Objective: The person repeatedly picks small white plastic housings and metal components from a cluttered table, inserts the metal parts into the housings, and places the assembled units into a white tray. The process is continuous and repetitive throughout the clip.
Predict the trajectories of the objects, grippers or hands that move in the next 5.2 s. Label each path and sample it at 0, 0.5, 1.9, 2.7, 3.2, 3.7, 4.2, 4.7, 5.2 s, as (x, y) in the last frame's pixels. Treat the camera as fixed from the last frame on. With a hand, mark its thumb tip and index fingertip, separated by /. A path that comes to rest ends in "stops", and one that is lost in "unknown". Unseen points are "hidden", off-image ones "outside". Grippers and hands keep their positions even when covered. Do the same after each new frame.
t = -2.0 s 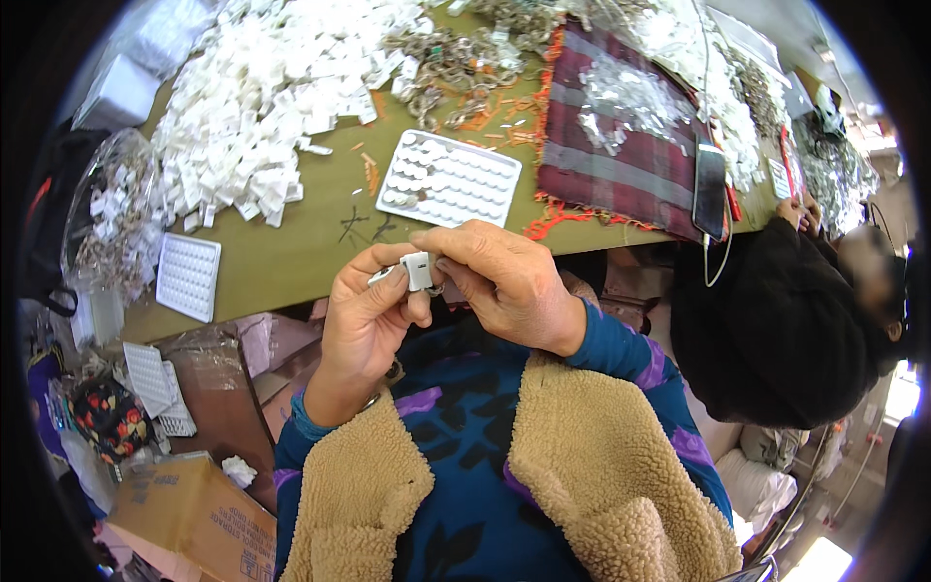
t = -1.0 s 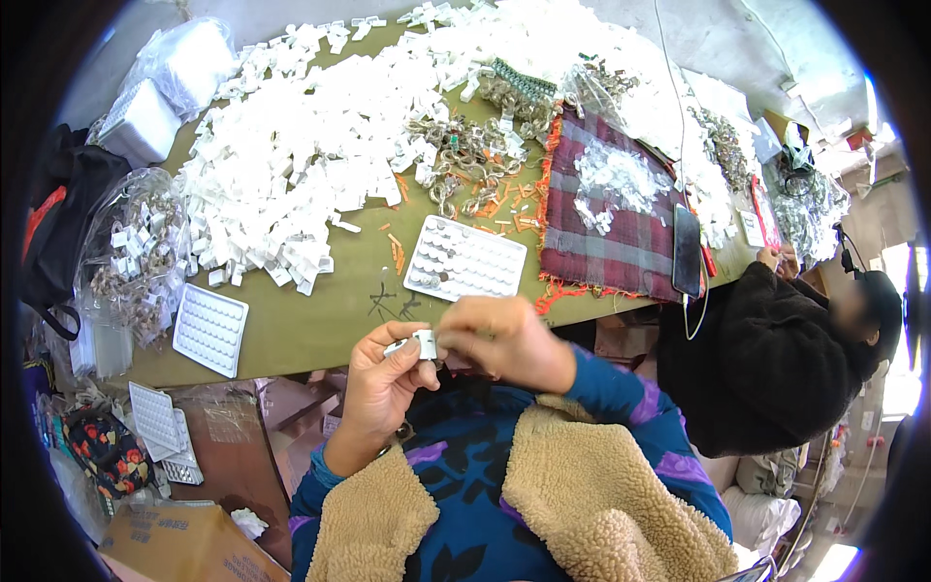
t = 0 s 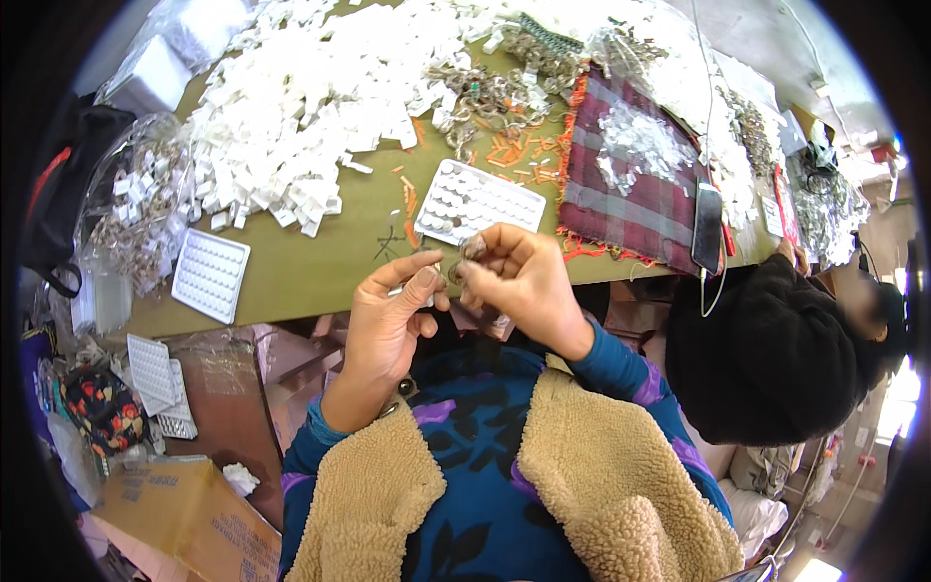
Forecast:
white plastic housing with coiled wire: (415, 285) (360, 289) hidden hidden hidden hidden hidden hidden hidden
wire coil with green circuit board: (465, 262) (421, 278) (572, 245) (514, 274) (492, 272) (473, 313) (459, 304) (445, 284) (461, 300)
white hinged plastic housing: hidden hidden hidden (301, 191) (437, 264) (421, 266) (409, 277) (409, 275) (401, 288)
left hand: (426, 271)/(438, 256) (421, 288)/(412, 290) (137, 141)/(127, 148) (290, 184)/(294, 185) (439, 275)/(432, 261) (418, 286)/(423, 265) (406, 290)/(410, 282) (420, 293)/(418, 272) (421, 301)/(402, 285)
right hand: (463, 265)/(467, 255) (462, 283)/(464, 266) (578, 238)/(574, 231) (517, 243)/(511, 243) (494, 229)/(485, 225) (455, 287)/(455, 279) (432, 316)/(433, 291) (442, 309)/(431, 280) (453, 308)/(457, 290)

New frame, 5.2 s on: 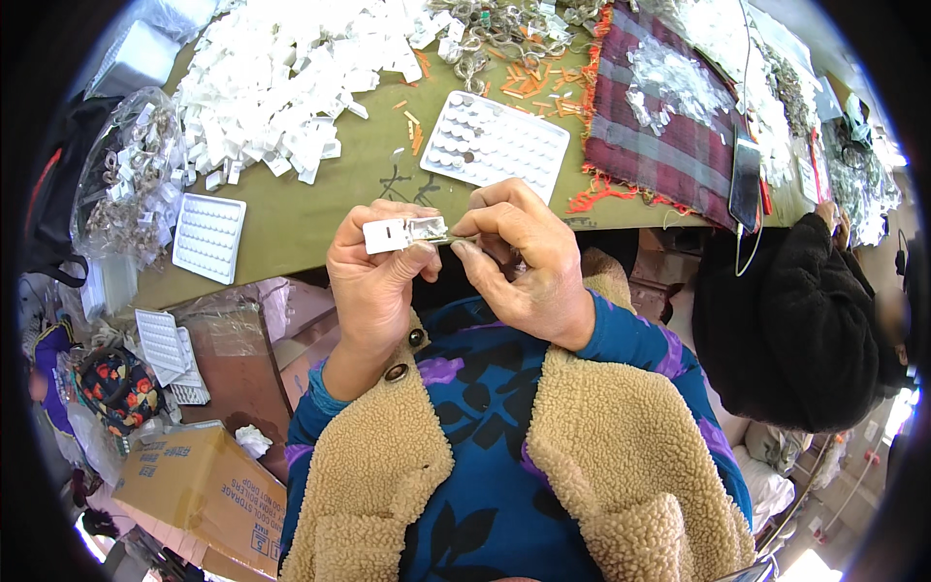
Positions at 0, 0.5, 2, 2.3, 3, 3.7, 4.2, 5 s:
wire coil with green circuit board: (473, 244) (502, 238) (470, 218) (466, 224) (466, 254) (464, 245) (464, 247) (499, 275)
white hinged plastic housing: (403, 233) (415, 248) (419, 193) (425, 186) (435, 202) (424, 203) (437, 201) (469, 212)
left hand: (426, 246)/(404, 230) (434, 260)/(423, 231) (414, 202)/(429, 190) (411, 195)/(433, 178) (423, 223)/(437, 211) (422, 216)/(431, 203) (427, 227)/(444, 209) (468, 241)/(474, 237)
right hand: (464, 253)/(468, 234) (461, 252)/(463, 247) (491, 160)/(478, 138) (493, 164)/(484, 147) (461, 223)/(442, 192) (482, 172)/(482, 156) (454, 226)/(450, 212) (463, 219)/(470, 210)

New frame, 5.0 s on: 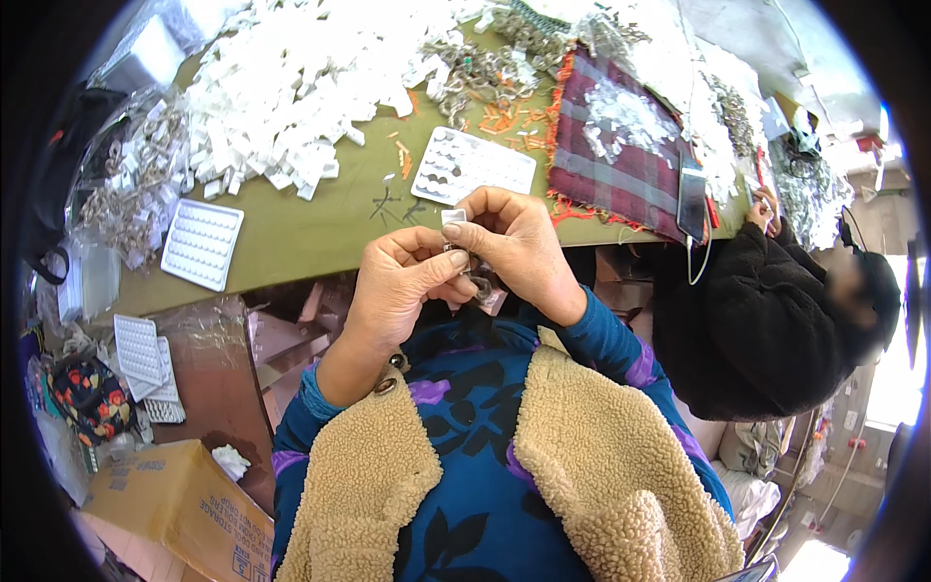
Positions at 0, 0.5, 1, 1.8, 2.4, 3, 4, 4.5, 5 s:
wire coil with green circuit board: (480, 282) (490, 262) (501, 241) (559, 263) (565, 260) (535, 272) (482, 267) hidden hidden
white hinged plastic housing: (454, 227) (471, 201) (488, 219) (542, 243) (549, 245) (518, 253) (465, 244) (452, 233) (379, 226)
left hand: (453, 252)/(457, 250) (450, 190)/(481, 196) (459, 197)/(479, 198) (537, 227)/(537, 232) (545, 229)/(544, 232) (513, 236)/(516, 243) (439, 234)/(462, 225) (438, 231)/(449, 224) (372, 183)/(387, 215)
right hand: (448, 233)/(453, 227) (479, 232)/(488, 199) (523, 230)/(532, 203) (630, 170)/(622, 160) (640, 180)/(642, 175) (639, 182)/(642, 181) (485, 240)/(490, 231) (466, 239)/(467, 227) (416, 122)/(422, 111)

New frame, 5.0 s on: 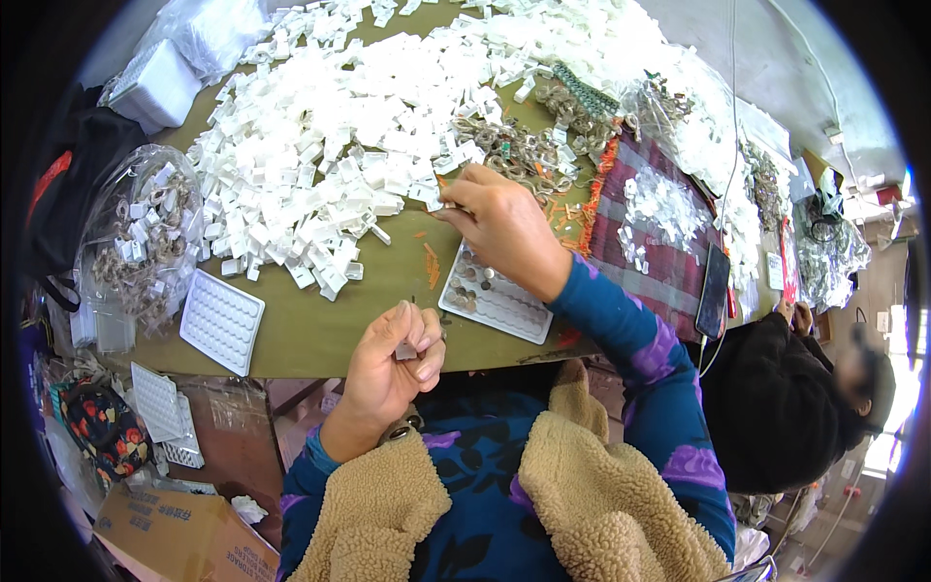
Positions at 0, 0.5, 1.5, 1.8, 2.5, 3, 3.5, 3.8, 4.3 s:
white hinged plastic housing: (406, 349) (392, 337) hidden hidden (456, 363) (444, 324) (401, 333) (375, 354) (371, 350)
white hinged plastic housing: (435, 204) (413, 239) (440, 325) (463, 327) (473, 323) (456, 279) (397, 288) (408, 331) (398, 327)
wire coil with green circuit board: hidden hidden (571, 188) (604, 185) (579, 190) (525, 206) (449, 325) (455, 302) (454, 295)
tangled wire coils: hidden hidden hidden hidden hidden (497, 207) (435, 271) (410, 286) (411, 292)
left hand: (400, 301)/(413, 337) (383, 292)/(419, 292) (430, 335)/(459, 323) (450, 333)/(479, 323) (460, 328)/(488, 319) (445, 281)/(474, 272) (382, 298)/(416, 281) (416, 345)/(415, 319) (408, 343)/(413, 317)
right hand: (447, 220)/(453, 207) (455, 258)/(449, 248) (571, 200)/(568, 193) (620, 187)/(615, 182) (593, 193)/(590, 187) (542, 210)/(539, 200) (458, 342)/(452, 317) (475, 297)/(465, 288) (457, 294)/(454, 285)

